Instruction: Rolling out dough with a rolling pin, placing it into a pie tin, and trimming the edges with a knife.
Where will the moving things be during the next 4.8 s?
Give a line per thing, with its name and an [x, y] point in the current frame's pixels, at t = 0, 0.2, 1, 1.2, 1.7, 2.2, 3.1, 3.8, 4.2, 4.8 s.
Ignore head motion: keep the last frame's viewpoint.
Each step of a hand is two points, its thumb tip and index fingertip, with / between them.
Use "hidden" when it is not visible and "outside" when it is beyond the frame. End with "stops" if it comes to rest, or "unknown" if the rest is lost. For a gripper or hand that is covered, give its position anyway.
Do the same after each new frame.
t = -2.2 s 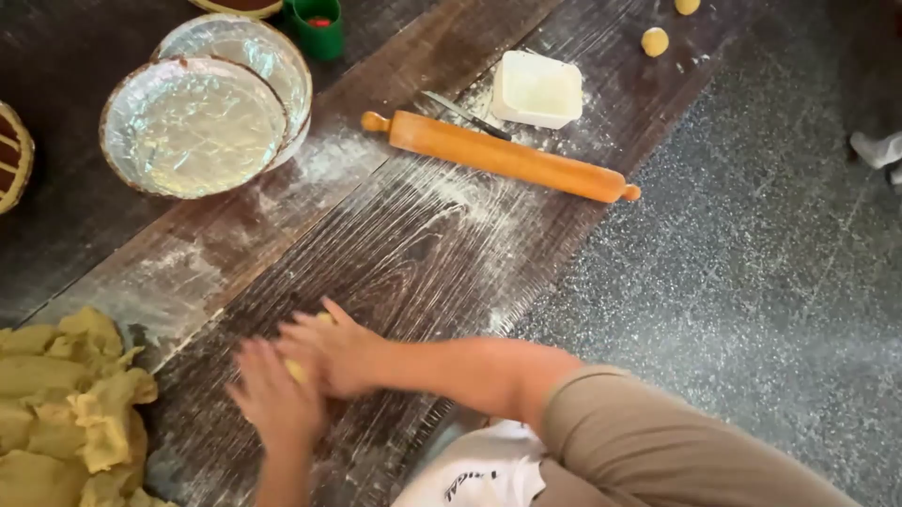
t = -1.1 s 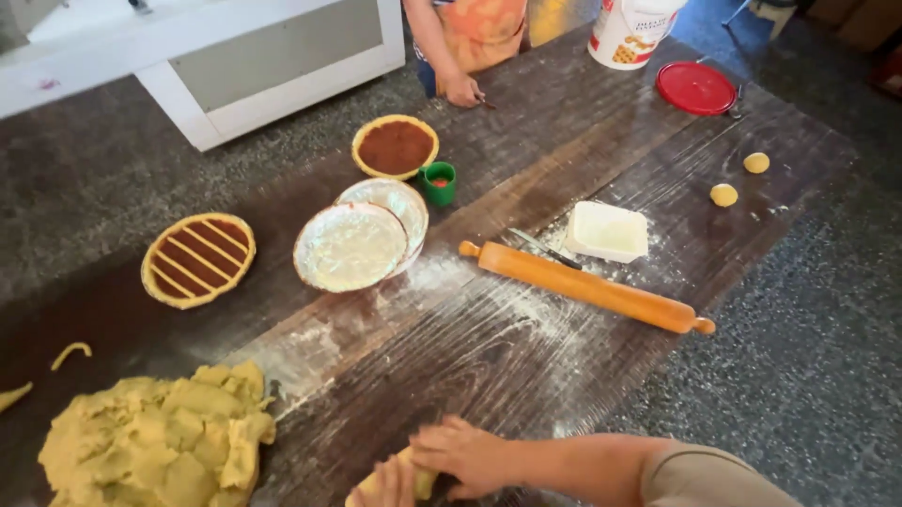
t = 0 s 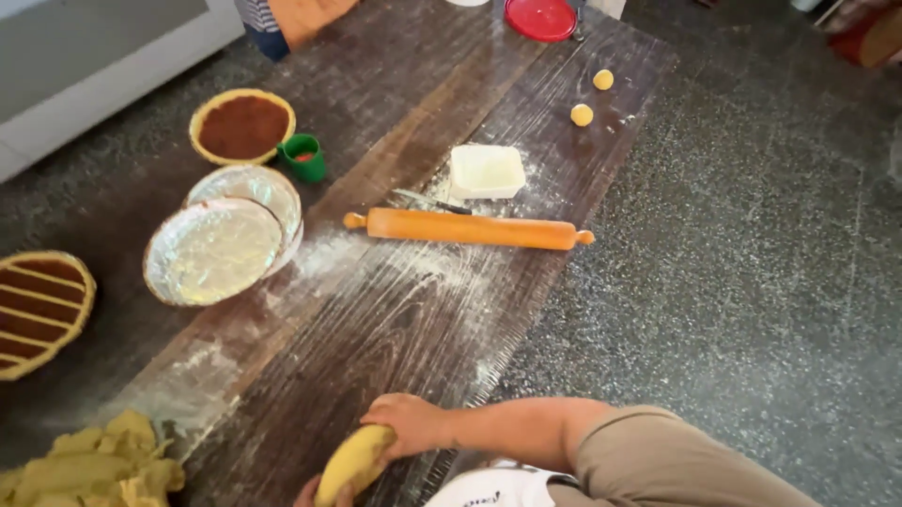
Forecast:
piece of yellow dough: [354, 462] [346, 459] [391, 411] [411, 379] [404, 455] [387, 428] [359, 386] [371, 375] [365, 382] [403, 391]
right hand: [379, 463]/[358, 424] [371, 453]/[357, 418] [379, 391]/[374, 385] [390, 358]/[402, 361] [472, 195]/[466, 186] [459, 248]/[450, 238] [370, 400]/[341, 380] [366, 415]/[331, 385] [411, 285]/[401, 269] [474, 183]/[465, 181]

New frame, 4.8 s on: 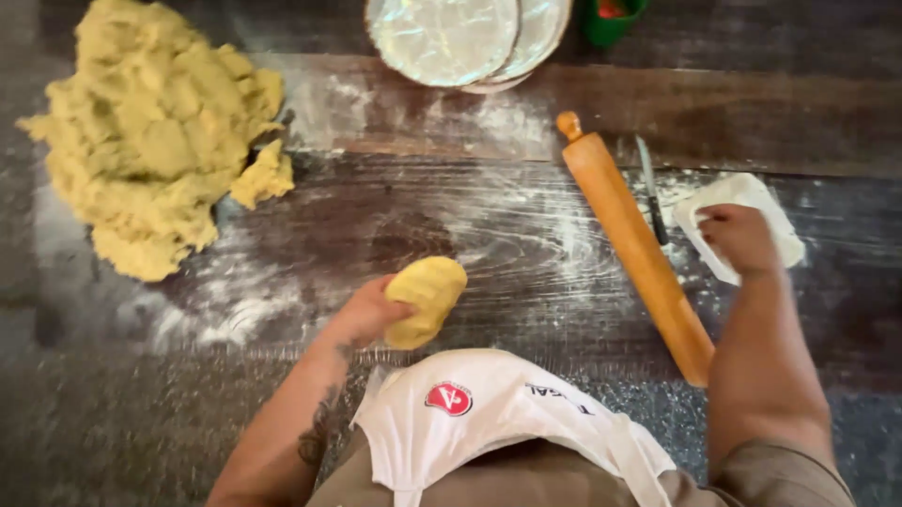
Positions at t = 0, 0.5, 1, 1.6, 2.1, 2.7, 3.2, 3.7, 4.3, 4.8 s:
piece of yellow dough: [423, 300] [406, 284] [455, 258] [467, 259] [461, 260] [456, 248] [460, 258] [458, 253] [460, 253] [470, 247]
wooden rolling pin: [638, 258] [638, 258] [638, 258] [638, 258] [638, 258] [638, 258] [638, 258] [638, 258] [638, 258] [557, 244]
left hand: [414, 312]/[415, 286] [398, 318]/[396, 295] [445, 294]/[441, 281] [486, 319]/[502, 253] [419, 271]/[423, 261] [403, 296]/[404, 276] [488, 316]/[494, 246] [404, 270]/[404, 263] [417, 263]/[406, 256] [416, 247]/[416, 238]
right hand: [710, 224]/[707, 211] [456, 276]/[459, 268] [495, 260]/[492, 244] [715, 240]/[706, 235] [584, 245]/[593, 244] [439, 276]/[450, 232] [701, 226]/[704, 228] [554, 238]/[553, 223] [564, 244]/[584, 222] [579, 312]/[598, 267]

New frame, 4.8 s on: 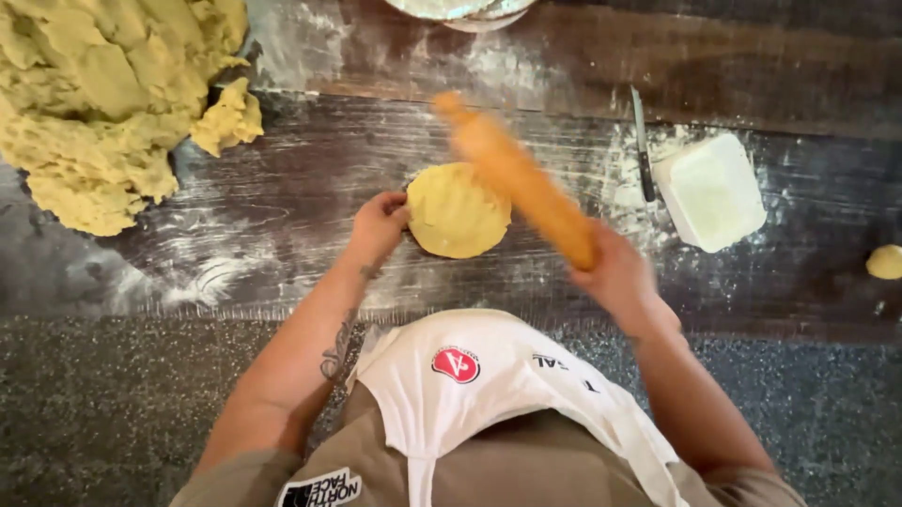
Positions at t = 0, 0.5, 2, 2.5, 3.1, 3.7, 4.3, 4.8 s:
piece of yellow dough: [458, 210] [458, 209] [460, 208] [644, 198] [455, 201] stops
wooden rolling pin: [547, 208] [459, 225] [455, 264] [456, 278] [465, 272] [432, 196] [440, 216] [439, 155]
black-handled knife: [641, 144] [645, 149] [685, 99] stops
left hand: [402, 210]/[401, 200] [293, 181]/[307, 186] [310, 247]/[304, 254] [300, 264]/[298, 274] [318, 268]/[315, 273] [271, 182]/[276, 200] [276, 211]/[281, 228] [265, 150]/[271, 166]
right hand: [567, 276]/[587, 231] [638, 191]/[646, 182] [498, 211]/[498, 200] [658, 202]/[660, 184] [508, 207]/[524, 190] [575, 143]/[576, 177] [587, 176]/[590, 199] [584, 88]/[600, 103]

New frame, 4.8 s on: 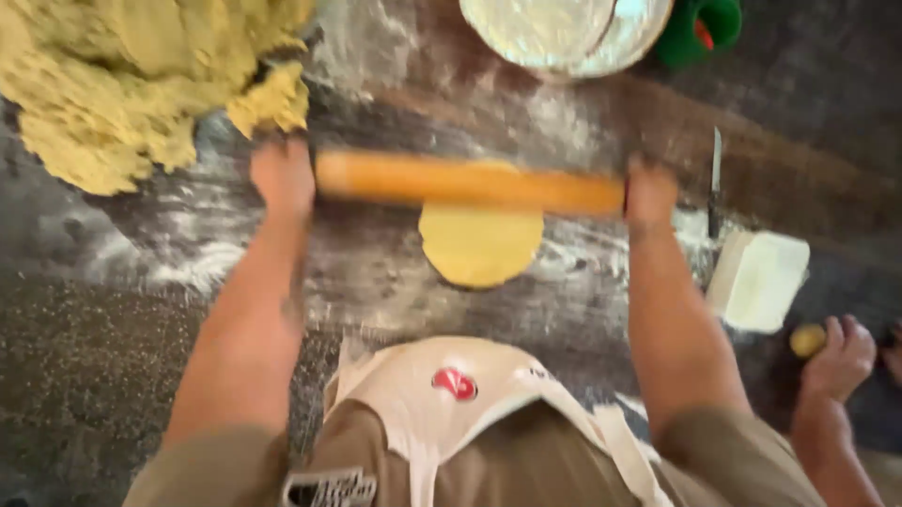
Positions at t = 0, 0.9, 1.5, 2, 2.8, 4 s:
piece of yellow dough: [481, 225] [481, 225] [481, 225] [481, 225] [481, 225] [439, 246]
wooden rolling pin: [471, 184] [453, 258] [477, 165] [463, 233] [449, 287] [615, 293]
left hand: [292, 138]/[293, 154] [326, 115]/[320, 110] [318, 124]/[317, 130] [309, 181]/[306, 186] [306, 227]/[309, 233] [398, 249]/[401, 243]
right hand: [626, 156]/[634, 171] [586, 261]/[590, 266] [639, 180]/[635, 188] [618, 255]/[608, 266] [598, 309]/[597, 311] [724, 309]/[739, 299]

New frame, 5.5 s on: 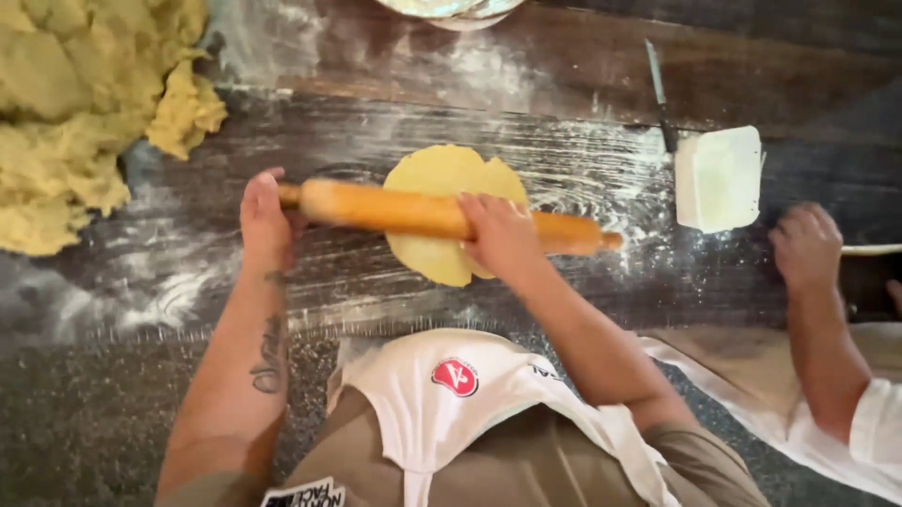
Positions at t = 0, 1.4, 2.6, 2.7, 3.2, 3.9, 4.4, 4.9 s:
piece of yellow dough: [454, 214] [454, 214] [454, 214] [454, 214] [459, 211] [395, 235] [422, 221] [434, 213]
wooden rolling pin: [450, 217] [455, 141] [444, 290] [445, 287] [617, 240] [611, 234] stops
left hand: [274, 184]/[281, 180] [287, 90]/[286, 102] [290, 256]/[289, 266] [300, 239]/[300, 248] [451, 147]/[441, 121] [332, 247]/[327, 251] [371, 227]/[369, 221] [377, 236]/[358, 216]
right hand: [473, 253]/[471, 202] [612, 140]/[609, 149] [594, 271]/[593, 282] [572, 271]/[579, 263] [593, 230]/[622, 208] [498, 266]/[507, 261] [493, 221]/[503, 215] [481, 245]/[495, 199]

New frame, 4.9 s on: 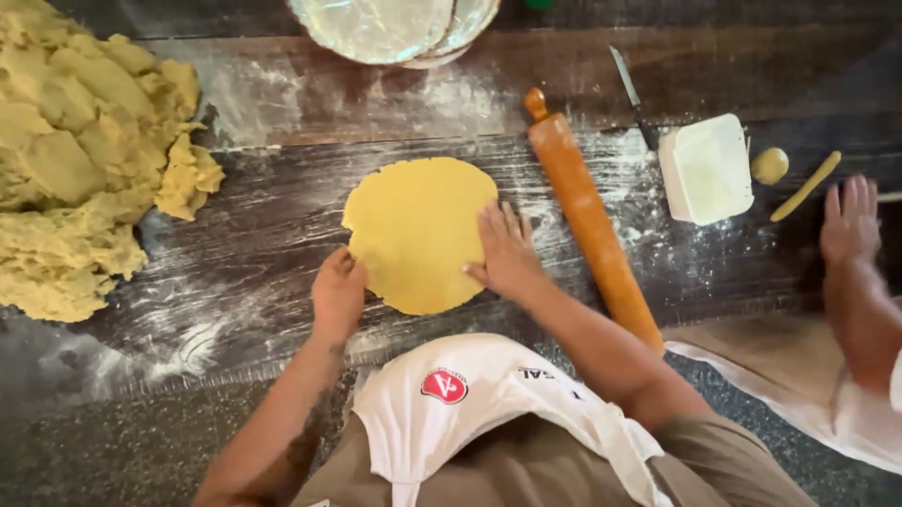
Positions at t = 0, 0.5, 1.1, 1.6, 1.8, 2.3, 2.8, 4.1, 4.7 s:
wooden rolling pin: [598, 237] [572, 244] [429, 255] [429, 222] [419, 158] [415, 203] [467, 302] [618, 227] [618, 227]
left hand: [367, 264]/[349, 247] [449, 302]/[426, 249] [271, 248]/[271, 253] [263, 197]/[266, 210] [252, 156]/[257, 164] [256, 221]/[258, 238] [317, 328]/[321, 335] [396, 193]/[384, 186] [367, 231]/[366, 240]
right hand: [472, 261]/[481, 216] [560, 276]/[591, 224] [565, 210]/[567, 220] [572, 174]/[577, 186] [567, 120]/[572, 131] [556, 129]/[557, 141] [597, 228]/[599, 235] [494, 254]/[494, 247] [478, 232]/[474, 228]

